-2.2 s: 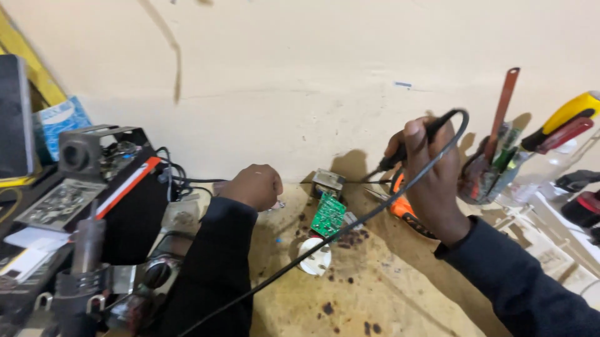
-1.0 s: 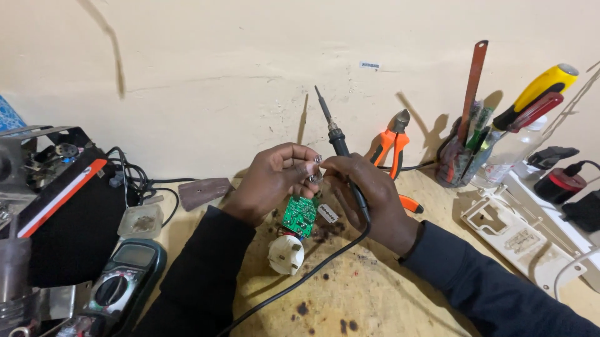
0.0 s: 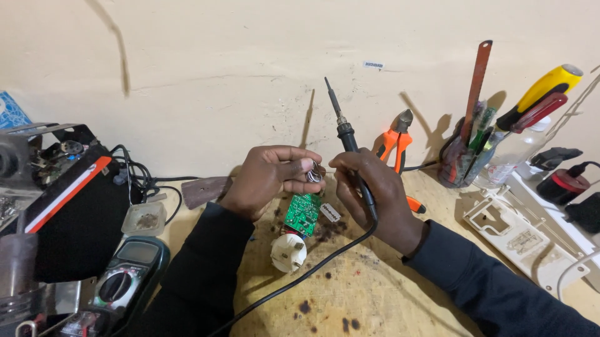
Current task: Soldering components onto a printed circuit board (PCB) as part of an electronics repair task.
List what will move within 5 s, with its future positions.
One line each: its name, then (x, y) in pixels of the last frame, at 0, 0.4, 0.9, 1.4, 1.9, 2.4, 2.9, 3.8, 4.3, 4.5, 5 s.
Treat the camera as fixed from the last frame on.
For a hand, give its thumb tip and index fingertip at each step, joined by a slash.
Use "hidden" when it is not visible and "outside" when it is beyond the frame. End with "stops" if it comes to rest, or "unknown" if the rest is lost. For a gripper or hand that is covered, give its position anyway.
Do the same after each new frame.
black soldering iron: (349, 140) (350, 141) (354, 139) (348, 142) (344, 144) (360, 137) (390, 135) (381, 149) (375, 163) (373, 167) (369, 170)
small coil of solder wire: (315, 174) (313, 179) (314, 179) (315, 180) (304, 169) (293, 166) (285, 171) (287, 179) (292, 182) stops
left hand: (309, 164)/(319, 160) (314, 166)/(321, 159) (329, 185)/(336, 168) (322, 192)/(334, 167) (306, 167)/(314, 160) (308, 177)/(308, 169) (303, 186)/(305, 175) (304, 191)/(308, 184) (304, 198)/(309, 188) stops
right hand: (340, 177)/(333, 163) (341, 180)/(334, 165) (339, 176)/(332, 161) (337, 181)/(331, 167) (336, 183)/(330, 170) (378, 139)/(351, 118) (388, 121)/(385, 127) (378, 124)/(373, 138) (364, 151)/(368, 151) (362, 156)/(365, 155) (360, 158)/(362, 159)

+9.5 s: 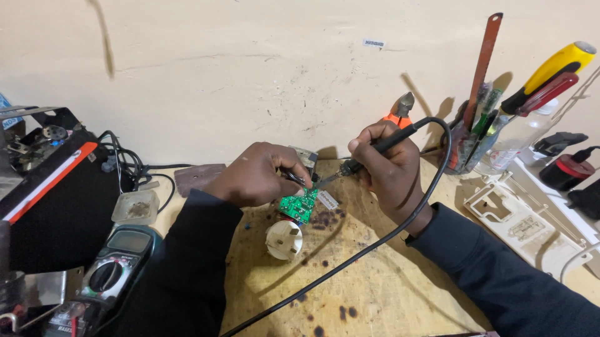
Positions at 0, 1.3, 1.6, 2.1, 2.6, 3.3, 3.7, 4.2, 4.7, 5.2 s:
black soldering iron: (365, 159) (362, 139) (365, 149) (359, 161) (358, 163) (361, 158) (367, 153) stops
small coil of solder wire: (291, 175) (283, 170) (276, 168) (269, 168) (270, 169) (274, 168) (279, 170) (285, 168) (290, 170) (269, 147)
green circuit board with white plug: (295, 214) (289, 210) (287, 208) (285, 207) (283, 206) (283, 206) (289, 211) (303, 218) (303, 217) (291, 185)
left hand: (301, 192)/(310, 184) (297, 188)/(300, 176) (291, 186)/(293, 175) (281, 182)/(281, 183) (279, 181)/(282, 178) (282, 174)/(275, 186) (289, 181)/(281, 191) (297, 180)/(288, 187) (304, 182)/(302, 190) (286, 155)/(288, 153)
right hand: (354, 144)/(357, 145) (348, 139)/(361, 131) (347, 149)/(364, 139) (338, 164)/(352, 156) (336, 167)/(348, 160) (342, 159)/(356, 152) (349, 150)/(364, 147) stops

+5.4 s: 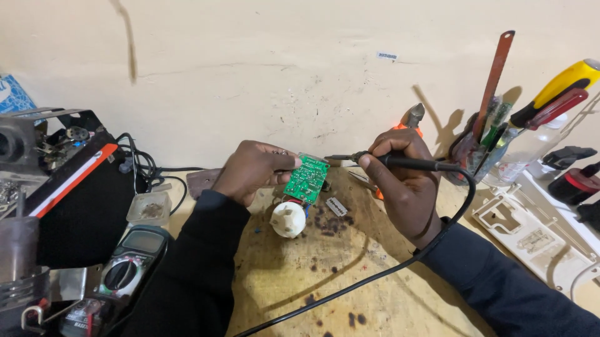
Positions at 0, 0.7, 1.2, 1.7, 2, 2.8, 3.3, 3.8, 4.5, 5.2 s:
black soldering iron: (382, 161) (377, 166) (376, 168) (375, 169) (373, 170) (369, 172) (369, 173) (367, 175) stops
small coil of solder wire: (280, 152) (282, 154) (281, 153) (277, 150) (284, 158) (288, 161) stops
left hand: (294, 162)/(295, 157) (297, 164)/(293, 160) (295, 160)/(296, 157) (292, 159)/(297, 156) (296, 172)/(299, 170) (300, 176)/(299, 176) stops
right hand: (365, 156)/(379, 156) (358, 162)/(373, 162) (358, 160)/(372, 160) (358, 161)/(371, 161) (356, 166)/(370, 165) (354, 169)/(365, 167) (355, 167)/(368, 166) (349, 171)/(362, 170) stops

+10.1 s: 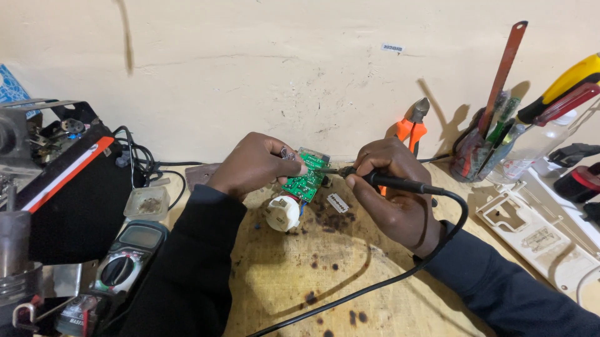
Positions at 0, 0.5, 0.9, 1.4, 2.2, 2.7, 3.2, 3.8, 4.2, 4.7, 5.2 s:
black soldering iron: (367, 176) (366, 177) (364, 179) (369, 177) (373, 167) (371, 164) (371, 164) (374, 161) stops
right hand: (351, 173)/(360, 174) (349, 173)/(358, 174) (347, 177)/(356, 178) (350, 173)/(361, 175) (358, 161)/(373, 164) (355, 154)/(371, 159) (356, 153)/(369, 159) (360, 148)/(371, 158) stops

